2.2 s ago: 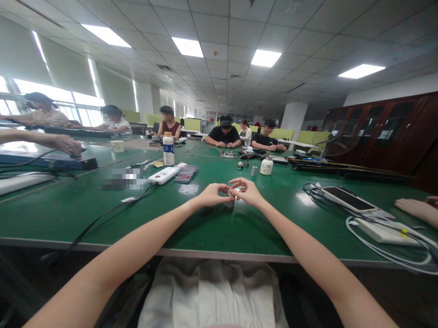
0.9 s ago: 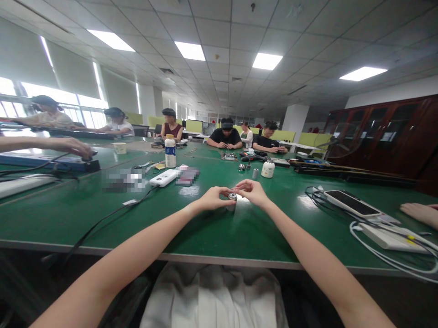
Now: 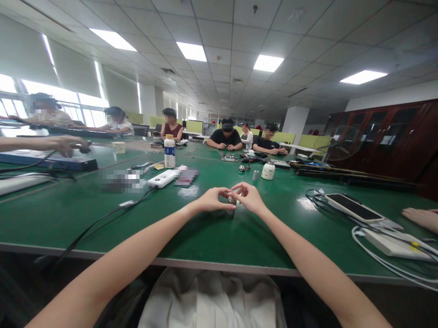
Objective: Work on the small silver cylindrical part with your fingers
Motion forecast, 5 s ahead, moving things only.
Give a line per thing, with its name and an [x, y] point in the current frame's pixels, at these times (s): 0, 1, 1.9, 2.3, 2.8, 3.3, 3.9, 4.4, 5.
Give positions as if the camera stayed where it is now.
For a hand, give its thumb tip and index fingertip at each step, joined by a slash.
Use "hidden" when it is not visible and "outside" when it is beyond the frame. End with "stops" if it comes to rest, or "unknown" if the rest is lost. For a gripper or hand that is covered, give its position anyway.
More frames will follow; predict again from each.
left hand: [236, 209]/[236, 195] [216, 191]/[214, 190] [235, 200]/[236, 191] [235, 208]/[234, 192] [235, 207]/[235, 199] [236, 207]/[235, 199] [236, 207]/[235, 199] [236, 207]/[235, 200] [235, 194]/[234, 194]
right hand: [229, 194]/[232, 191] [229, 211]/[229, 202] [239, 205]/[235, 192] [234, 199]/[231, 190] [232, 194]/[233, 188] [240, 207]/[239, 200] [230, 197]/[232, 193] [229, 194]/[232, 190] [240, 184]/[243, 184]

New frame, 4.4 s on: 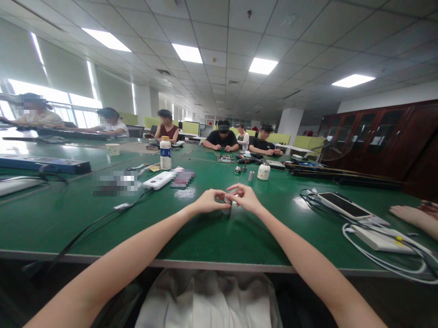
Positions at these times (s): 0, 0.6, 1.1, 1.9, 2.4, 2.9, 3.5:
left hand: [231, 208]/[231, 200] [230, 195]/[230, 195] [215, 203]/[214, 199] [231, 197]/[231, 197] [232, 203]/[232, 192] [231, 208]/[231, 197] [232, 210]/[231, 198]
right hand: [225, 195]/[228, 191] [236, 185]/[239, 185] [235, 186]/[236, 188] [235, 188]/[235, 190] [233, 187]/[234, 184] [228, 194]/[230, 188] [238, 207]/[238, 199]

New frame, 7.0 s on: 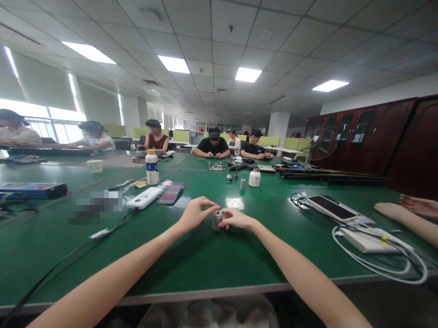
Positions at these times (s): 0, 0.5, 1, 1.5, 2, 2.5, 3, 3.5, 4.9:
left hand: [218, 205]/[217, 207] [205, 217]/[205, 216] [205, 216]/[206, 216] [206, 214]/[204, 213] [218, 205]/[219, 208] [220, 207]/[220, 209] [220, 208]/[221, 210] [219, 210]/[223, 209] [203, 212]/[201, 209]
right hand: [218, 224]/[216, 219] [213, 226]/[215, 220] [211, 227]/[217, 225] [209, 225]/[214, 225] [209, 224]/[215, 219] [210, 222]/[214, 216] [211, 221]/[214, 219] [210, 222]/[218, 223] [211, 225]/[222, 218]

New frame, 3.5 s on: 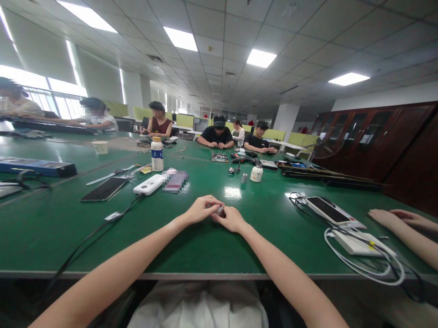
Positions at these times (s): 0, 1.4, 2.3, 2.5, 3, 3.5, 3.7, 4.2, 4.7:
left hand: [220, 207]/[223, 206] [204, 207]/[201, 203] [219, 207]/[220, 207] [221, 212]/[221, 203] [220, 220]/[220, 204] [219, 222]/[219, 207] stops
right hand: [210, 217]/[217, 218] [211, 221]/[221, 215] [213, 217]/[218, 212] [218, 215]/[221, 206] [219, 206]/[220, 201] [220, 199]/[224, 198] [226, 201]/[229, 202] [226, 200]/[227, 202] [216, 204]/[216, 203]

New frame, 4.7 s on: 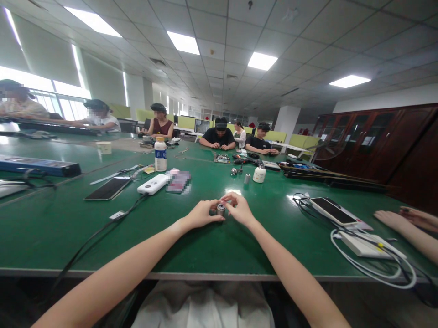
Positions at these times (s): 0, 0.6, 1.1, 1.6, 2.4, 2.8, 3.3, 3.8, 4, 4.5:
left hand: [224, 220]/[224, 209] [224, 220]/[223, 211] [225, 220]/[223, 211] [225, 221]/[223, 211] [224, 220]/[221, 212] [223, 220]/[222, 212] [225, 219]/[224, 207] [225, 207]/[224, 205] [224, 205]/[223, 204] [214, 202]/[213, 203]
right hand: [220, 203]/[221, 201] [222, 199]/[225, 197] [222, 203]/[224, 197] [233, 202]/[233, 202] [220, 205]/[219, 205] [222, 206]/[220, 206] [224, 207]/[222, 204] [227, 206]/[224, 201] [225, 212]/[221, 202] [216, 216]/[217, 207]

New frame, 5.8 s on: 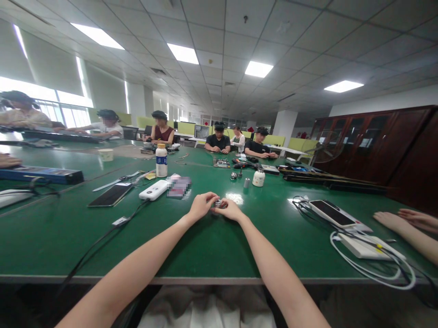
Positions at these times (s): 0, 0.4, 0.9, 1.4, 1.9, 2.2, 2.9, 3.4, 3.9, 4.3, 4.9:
left hand: [219, 198]/[218, 198] [219, 198]/[218, 198] [221, 203]/[219, 202] [221, 216]/[219, 206] [223, 215]/[221, 205] [223, 215]/[221, 205] [222, 214]/[224, 208] [224, 211]/[224, 202] [219, 196]/[217, 193] [207, 203]/[205, 199] [214, 206]/[213, 200]
right hand: [211, 211]/[219, 210] [212, 213]/[218, 209] [217, 208]/[217, 206] [219, 200]/[220, 200] [228, 197]/[229, 196] [233, 204]/[234, 201] [221, 199]/[219, 200] [224, 192]/[225, 197] [217, 207]/[218, 207] stops

